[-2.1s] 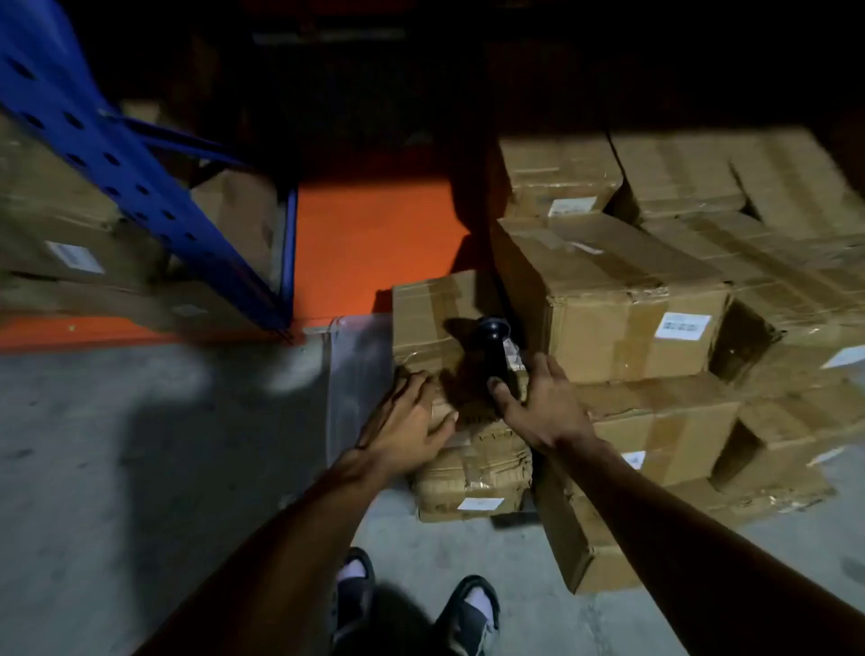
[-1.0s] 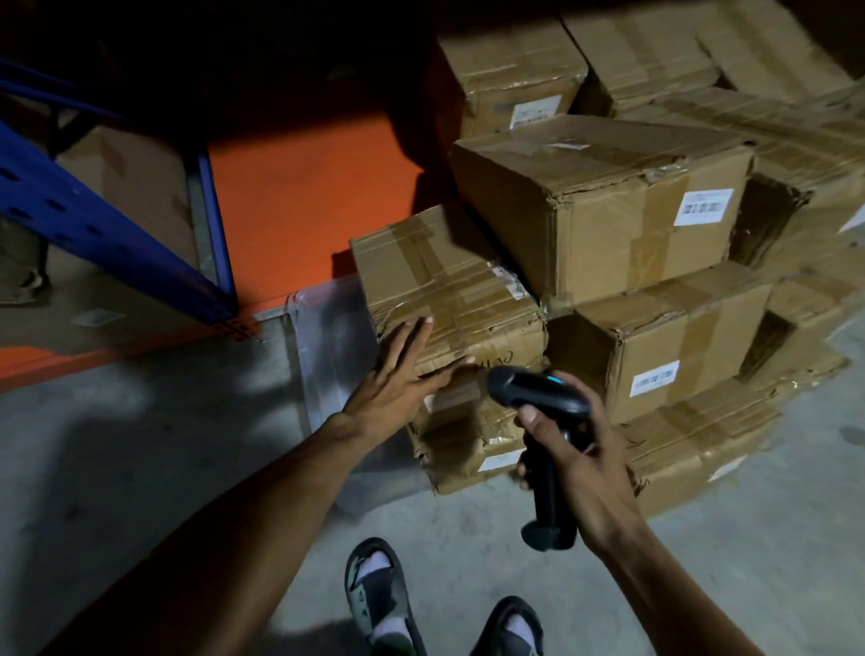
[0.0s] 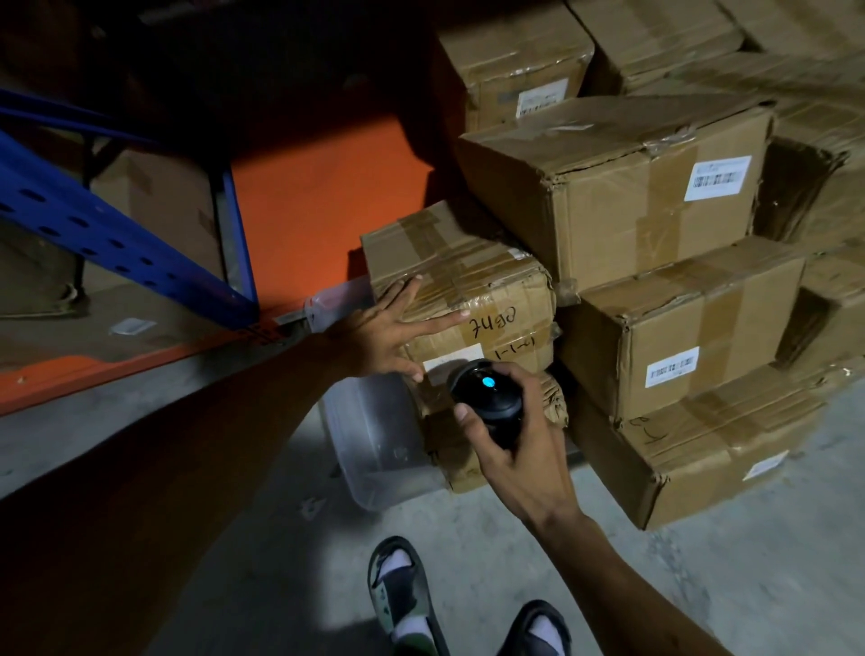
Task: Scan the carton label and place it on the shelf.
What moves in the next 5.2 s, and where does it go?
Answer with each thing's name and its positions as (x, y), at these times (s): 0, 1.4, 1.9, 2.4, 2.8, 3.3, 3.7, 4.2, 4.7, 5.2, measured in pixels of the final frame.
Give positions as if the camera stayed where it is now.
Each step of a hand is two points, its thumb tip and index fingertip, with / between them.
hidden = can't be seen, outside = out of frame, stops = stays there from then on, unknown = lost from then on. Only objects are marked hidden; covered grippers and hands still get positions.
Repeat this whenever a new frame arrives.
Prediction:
black handheld barcode scanner: (492, 403) hidden (519, 378) (531, 399) stops
taped carton with handwritten 7480: (459, 300) hidden hidden (397, 324) (394, 319) (401, 326) (372, 322) hidden hidden hidden

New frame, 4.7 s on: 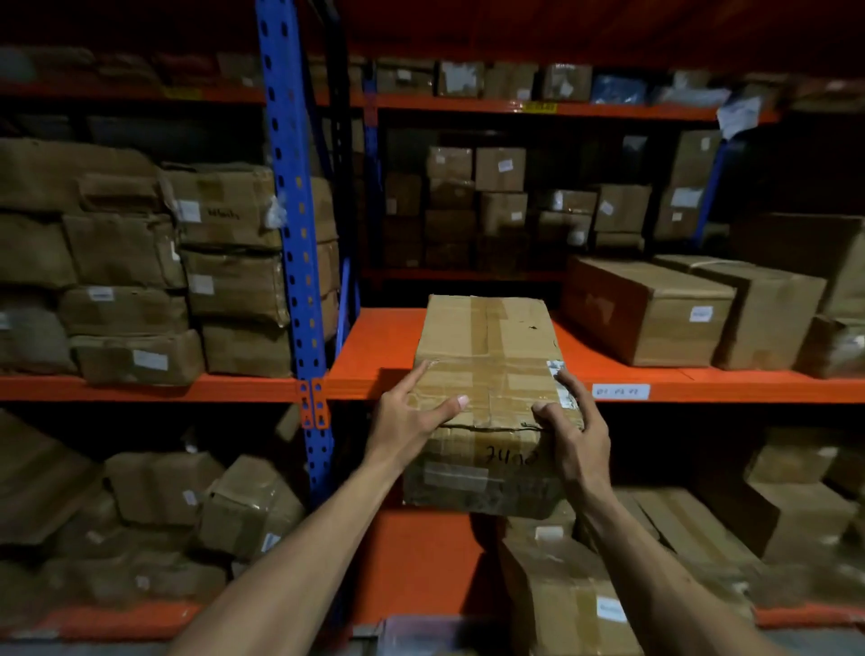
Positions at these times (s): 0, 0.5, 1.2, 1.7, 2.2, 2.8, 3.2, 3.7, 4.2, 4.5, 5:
taped carton with handwritten 7480: (487, 403) (397, 360) (378, 336) (374, 327) (372, 341) (372, 341) hidden hidden hidden hidden hidden
left hand: (467, 398)/(433, 357) (376, 328)/(358, 313) (357, 338)/(357, 311) (351, 331)/(352, 304) (359, 361)/(347, 334) (437, 577)/(416, 554) outside outside outside outside/(474, 634) outside/(470, 643)
right hand: (539, 404)/(553, 369) (421, 334)/(435, 314) (379, 342)/(386, 312) (375, 333)/(379, 305) (400, 369)/(413, 334) (500, 572)/(519, 561) outside outside outside outside outside

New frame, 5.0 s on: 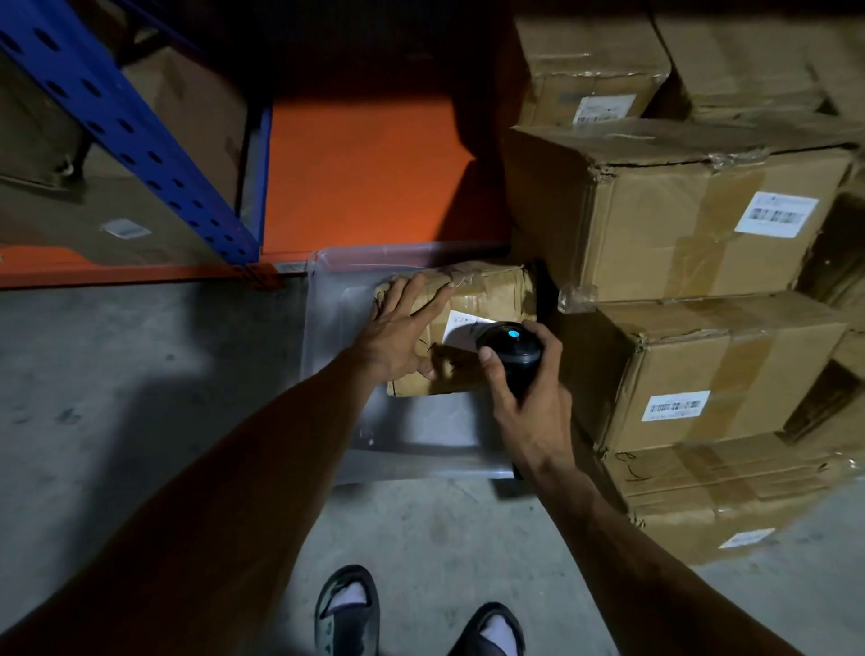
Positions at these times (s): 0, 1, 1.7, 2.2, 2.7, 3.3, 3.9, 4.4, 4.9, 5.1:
black handheld barcode scanner: (514, 357) (583, 259) (679, 116) (661, 111) (651, 99) (658, 118) stops
worn carton with crooked white label: (453, 329) (461, 308) (459, 297) (460, 297) (458, 295) (448, 289) (432, 333) (420, 358) (51, 223) hidden
left hand: (430, 374)/(444, 284) (431, 344)/(438, 259) (426, 338)/(431, 243) (427, 337)/(432, 241) (425, 336)/(431, 241) (416, 342)/(432, 252) (415, 306)/(405, 294) (389, 332)/(377, 316) (158, 161)/(132, 111) unknown
right hand: (485, 353)/(524, 322) (554, 276)/(612, 220) (667, 135)/(723, 95) (660, 125)/(687, 129) (652, 136)/(694, 128) (498, 253)/(524, 219) (470, 294)/(495, 283) (460, 329)/(494, 306) (430, 168)/(551, 105) unknown

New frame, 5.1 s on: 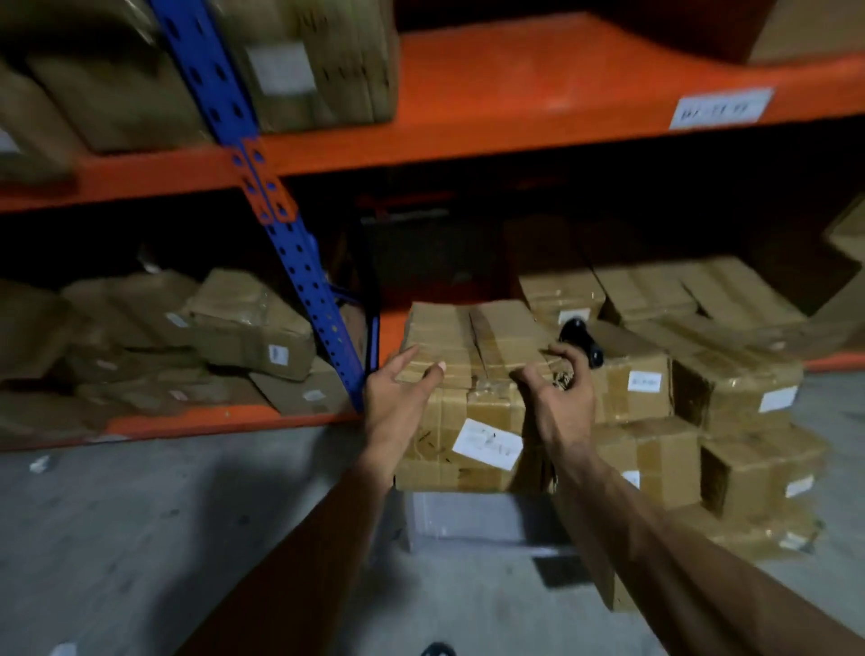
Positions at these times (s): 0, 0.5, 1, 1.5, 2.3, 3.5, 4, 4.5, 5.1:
black handheld barcode scanner: (581, 339) (581, 339) (581, 339) (581, 339) (581, 339) (581, 339) (580, 340) (641, 331) (675, 392)
worn carton with crooked white label: (473, 399) (571, 193) outside outside outside hidden hidden hidden hidden
left hand: (445, 366)/(420, 345) (517, 96)/(455, 64) outside outside outside (586, 341)/(564, 328) (580, 385)/(572, 371) (577, 386)/(581, 353) (596, 400)/(598, 354)
right hand: (518, 370)/(545, 346) (712, 106)/(781, 42) outside outside outside (623, 298)/(634, 279) (573, 340)/(590, 327) (634, 350)/(650, 325) (662, 401)/(685, 377)

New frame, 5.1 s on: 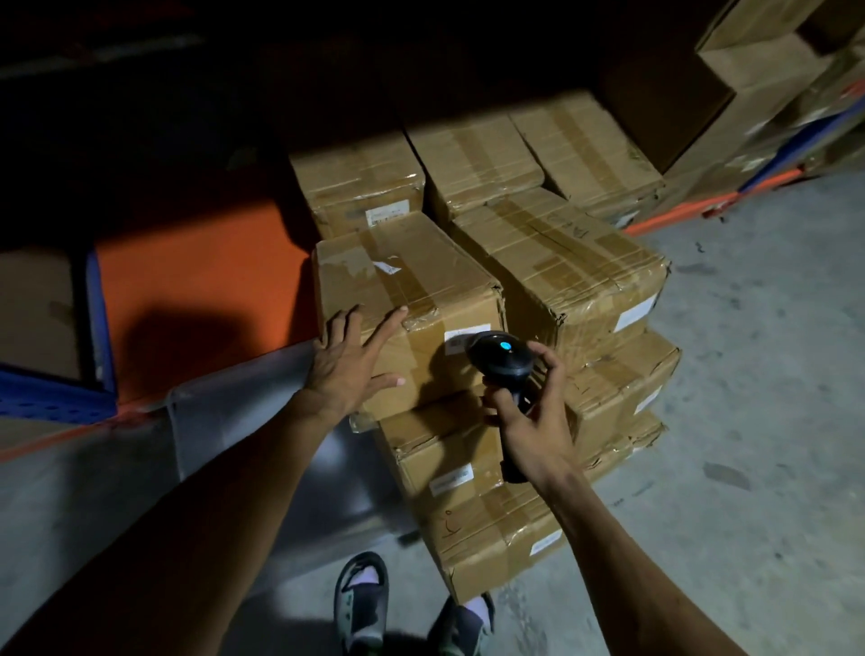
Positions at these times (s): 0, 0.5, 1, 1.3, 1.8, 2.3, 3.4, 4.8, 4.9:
black handheld barcode scanner: (507, 379) (505, 382) (511, 382) (505, 379) (498, 373) stops
large carton with barcode and torn sticker: (409, 311) (409, 311) (409, 311) (409, 311) (387, 320) (366, 328) (361, 329) (565, 534) outside
right hand: (489, 395)/(523, 342) (482, 375)/(510, 344) (486, 373)/(517, 342) (475, 386)/(513, 344) unknown

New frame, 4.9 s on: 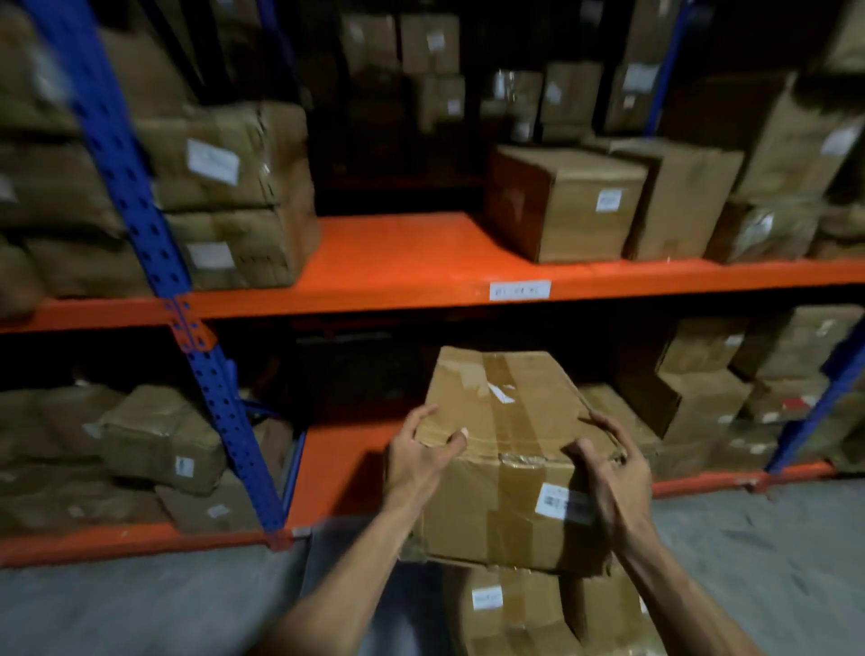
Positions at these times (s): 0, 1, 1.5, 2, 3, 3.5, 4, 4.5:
large carton with barcode and torn sticker: (507, 460) (369, 261) (350, 244) (354, 242) (359, 245) (359, 245) hidden hidden
left hand: (464, 436)/(446, 412) (316, 219)/(306, 207) (315, 225)/(301, 215) (329, 257)/(325, 231) (346, 273)/(337, 235) (463, 471)/(452, 447) (485, 539)/(482, 534) (479, 558)/(476, 542)
right hand: (571, 444)/(584, 416) (412, 219)/(422, 199) (379, 219)/(390, 199) (377, 260)/(376, 230) (388, 269)/(398, 235) (507, 439)/(532, 430) (517, 508)/(541, 494) (513, 516)/(525, 499)

